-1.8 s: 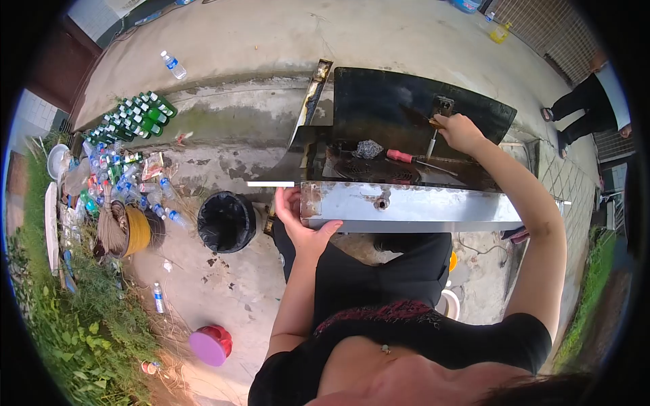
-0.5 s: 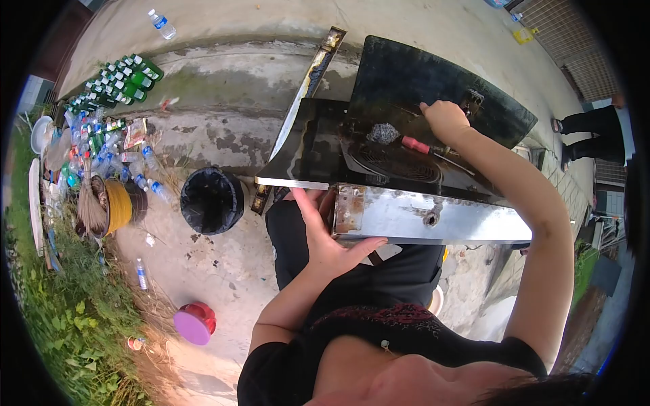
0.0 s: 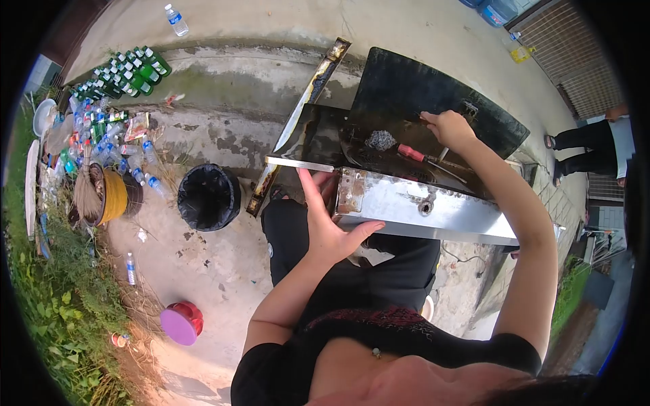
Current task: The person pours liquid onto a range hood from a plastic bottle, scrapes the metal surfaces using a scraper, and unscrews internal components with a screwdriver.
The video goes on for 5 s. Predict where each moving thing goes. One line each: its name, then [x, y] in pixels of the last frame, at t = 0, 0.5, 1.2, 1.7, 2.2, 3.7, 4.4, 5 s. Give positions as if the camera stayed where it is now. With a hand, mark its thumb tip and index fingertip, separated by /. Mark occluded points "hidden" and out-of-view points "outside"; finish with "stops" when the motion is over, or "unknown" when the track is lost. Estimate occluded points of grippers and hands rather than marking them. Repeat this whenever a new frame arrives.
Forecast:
metal scraper with wooden handle: [418, 121] [405, 115] [401, 108] [393, 116] [382, 114] [407, 117] [424, 121] [447, 124]
right hand: [432, 125]/[425, 116] [419, 117]/[418, 113] [419, 112]/[412, 104] [409, 120]/[404, 114] [398, 116]/[396, 112] [421, 119]/[420, 114] [443, 130]/[436, 120] [461, 129]/[458, 126]

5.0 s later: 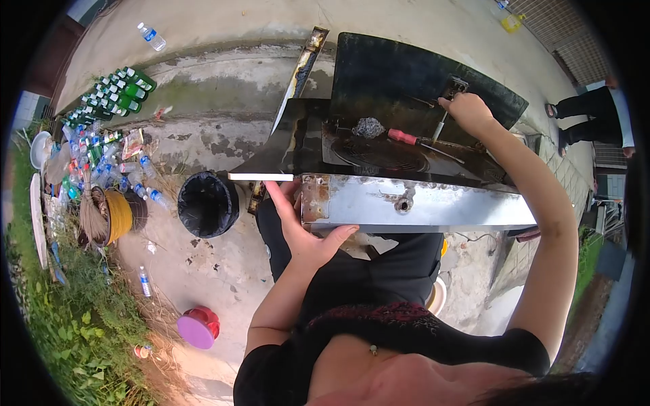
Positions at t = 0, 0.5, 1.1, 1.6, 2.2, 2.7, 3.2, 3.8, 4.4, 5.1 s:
metal scraper with wooden handle: [434, 104] [423, 120] [410, 106] [409, 104] [398, 107] [385, 104] [384, 89] [385, 92] [376, 104] [394, 102]
right hand: [450, 108]/[447, 104] [439, 124]/[433, 121] [424, 110]/[424, 105] [434, 114]/[420, 103] [417, 111]/[410, 103] [409, 110]/[395, 99] [402, 94]/[393, 84] [402, 94]/[397, 87] [392, 108]/[389, 103] [412, 104]/[408, 99]

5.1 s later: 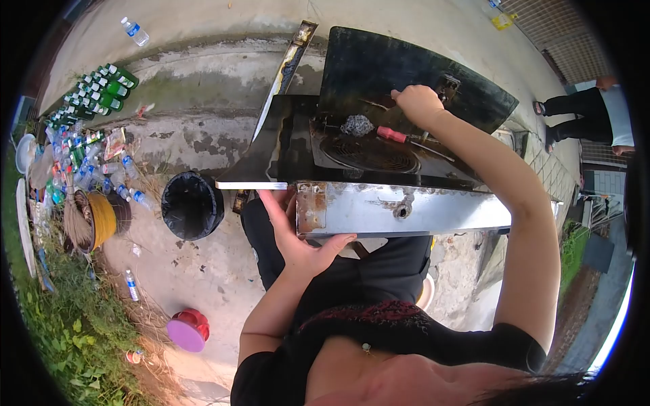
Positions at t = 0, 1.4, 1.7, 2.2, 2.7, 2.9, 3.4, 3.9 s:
metal scraper with wooden handle: [386, 100] [401, 104] [392, 111] [419, 106] [422, 98] [413, 106] [393, 107] [428, 106]
right hand: [405, 103]/[401, 97] [419, 112]/[416, 109] [409, 118]/[406, 117] [436, 117]/[432, 116] [441, 111]/[437, 105] [430, 119]/[428, 112] [412, 116]/[409, 115] [444, 114]/[443, 114]

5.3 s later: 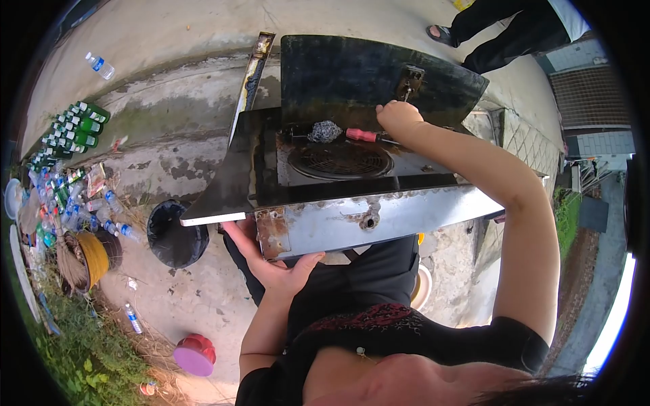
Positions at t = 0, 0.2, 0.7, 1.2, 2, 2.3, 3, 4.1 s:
metal scraper with wooden handle: [373, 112] [367, 110] [369, 104] [360, 111] [363, 113] [358, 115] [345, 113] [346, 117]
right hand: [391, 123]/[387, 119] [388, 117]/[385, 116] [386, 114]/[383, 110] [380, 116]/[376, 114] [381, 124]/[379, 122] [378, 124]/[376, 122] [363, 123]/[362, 119] [364, 120]/[364, 118]

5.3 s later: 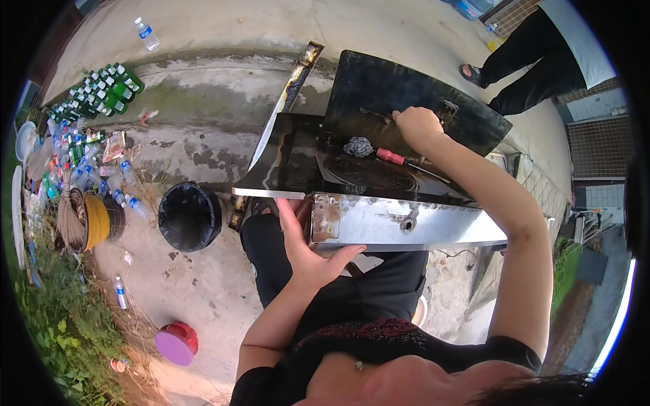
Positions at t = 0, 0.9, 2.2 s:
left hand: [364, 249]/[275, 194] [363, 247]/[276, 196] [306, 98]/[298, 66]
right hand: [407, 126]/[405, 124] [414, 119]/[408, 104] [407, 161]/[397, 145]

